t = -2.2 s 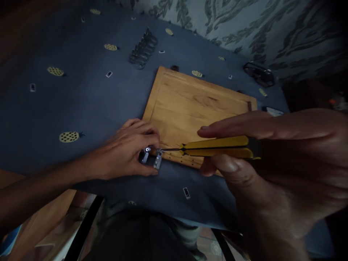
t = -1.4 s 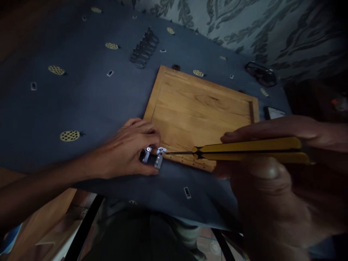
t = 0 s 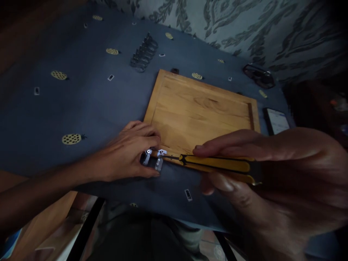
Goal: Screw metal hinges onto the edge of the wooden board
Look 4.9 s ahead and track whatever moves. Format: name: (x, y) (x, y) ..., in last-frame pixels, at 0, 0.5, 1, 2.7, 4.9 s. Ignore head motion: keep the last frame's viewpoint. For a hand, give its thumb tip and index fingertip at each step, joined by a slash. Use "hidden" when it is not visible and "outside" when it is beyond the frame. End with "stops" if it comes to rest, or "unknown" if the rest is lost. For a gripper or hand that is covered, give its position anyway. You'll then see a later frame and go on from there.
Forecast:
yellow and black screwdriver: (213, 165) (212, 166) (223, 155) (232, 164) (224, 156)
right hand: (210, 177)/(228, 154) (213, 180)/(218, 150) (224, 162)/(229, 137) (217, 167)/(236, 146) (209, 159)/(218, 145)

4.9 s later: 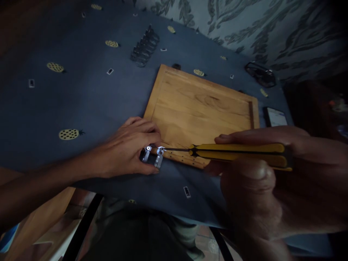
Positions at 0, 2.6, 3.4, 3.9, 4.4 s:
yellow and black screwdriver: (228, 153) (224, 162) (218, 167) (236, 159) hidden
right hand: (212, 156)/(222, 142) (205, 160)/(212, 150) (216, 183)/(200, 153) (238, 171)/(219, 143) unknown

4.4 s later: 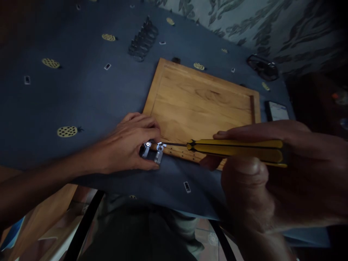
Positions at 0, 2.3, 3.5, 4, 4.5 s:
yellow and black screwdriver: hidden (228, 149) (218, 142) (218, 145) (216, 139)

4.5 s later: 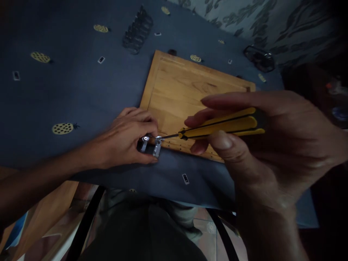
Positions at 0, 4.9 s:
yellow and black screwdriver: (213, 128) (238, 140)
right hand: (195, 132)/(205, 99) (208, 152)/(211, 127)

